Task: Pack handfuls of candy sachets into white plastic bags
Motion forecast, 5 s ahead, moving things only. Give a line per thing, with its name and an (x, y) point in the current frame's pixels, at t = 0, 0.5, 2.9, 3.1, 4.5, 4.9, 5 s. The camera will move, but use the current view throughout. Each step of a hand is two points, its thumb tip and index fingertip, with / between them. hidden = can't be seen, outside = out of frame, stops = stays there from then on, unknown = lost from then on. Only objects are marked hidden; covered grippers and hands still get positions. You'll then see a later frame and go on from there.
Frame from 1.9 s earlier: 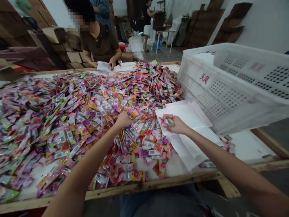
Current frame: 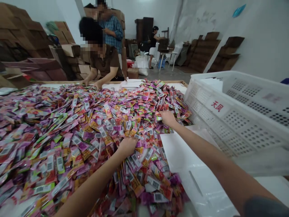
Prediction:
bunch of colorful candy sachets: (159, 117) (162, 117) (173, 143) (185, 148) outside outside outside
left hand: (132, 145)/(137, 142) (135, 153)/(141, 146) (152, 174)/(155, 166) (151, 174)/(157, 170) outside/(210, 189) outside/(234, 206) outside/(246, 203)
right hand: (162, 118)/(159, 116) (161, 121)/(159, 118) (166, 146)/(166, 142) (179, 142)/(180, 142) unknown

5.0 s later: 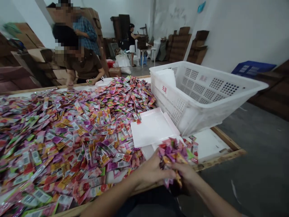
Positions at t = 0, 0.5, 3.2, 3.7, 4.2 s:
bunch of colorful candy sachets: (173, 158) (196, 138) (161, 165) (157, 162) (153, 160)
white plastic bag: (151, 128) (148, 132) (149, 125) (152, 128) (144, 133)
left hand: (174, 169)/(169, 146) (136, 143)/(142, 142) (150, 153)/(148, 143) (138, 165)/(140, 148) (142, 169)/(146, 156)
right hand: (171, 160)/(169, 156) (181, 141)/(180, 132) (152, 153)/(148, 152) unknown

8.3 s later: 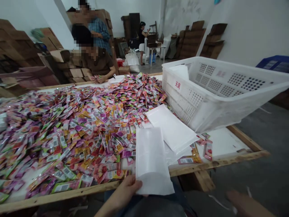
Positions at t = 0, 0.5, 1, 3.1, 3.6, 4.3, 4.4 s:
white plastic bag: (152, 160) (152, 160) (153, 153) (12, 112) stops
bunch of colorful candy sachets: hidden hidden hidden hidden (124, 130) (136, 132) (136, 131)
left hand: (145, 181)/(147, 187) (135, 183)/(149, 174) (139, 169)/(139, 175) (122, 165)/(115, 148) (120, 137)/(118, 131) (109, 140)/(111, 139) (104, 138)/(106, 141)

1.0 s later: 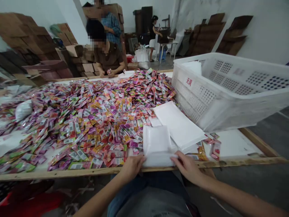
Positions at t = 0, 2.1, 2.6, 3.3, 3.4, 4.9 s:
white plastic bag: (158, 146) (38, 98) stops
bunch of colorful candy sachets: hidden hidden (131, 122) (142, 125) (143, 125) (146, 120)
left hand: (144, 159)/(144, 165) (128, 154)/(122, 139) (128, 129)/(126, 123) (117, 131)/(118, 130) (113, 128)/(114, 131) (115, 138)/(112, 140)

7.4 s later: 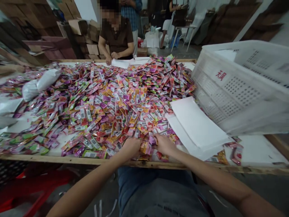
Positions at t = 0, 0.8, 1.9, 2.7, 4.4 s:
bunch of colorful candy sachets: (152, 141) (156, 109) (169, 137) (179, 132) hidden
left hand: (140, 151)/(141, 146) (128, 142)/(122, 141) (144, 142)/(139, 133) (138, 144)/(133, 138) (136, 123)/(136, 124)
right hand: (154, 147)/(154, 139) (154, 116)/(156, 114) (166, 145)/(168, 139) (178, 137)/(183, 136) unknown

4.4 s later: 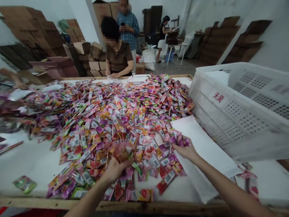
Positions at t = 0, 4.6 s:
white plastic bag: (204, 146) (163, 148)
left hand: (134, 158)/(134, 157) (165, 145)/(165, 142)

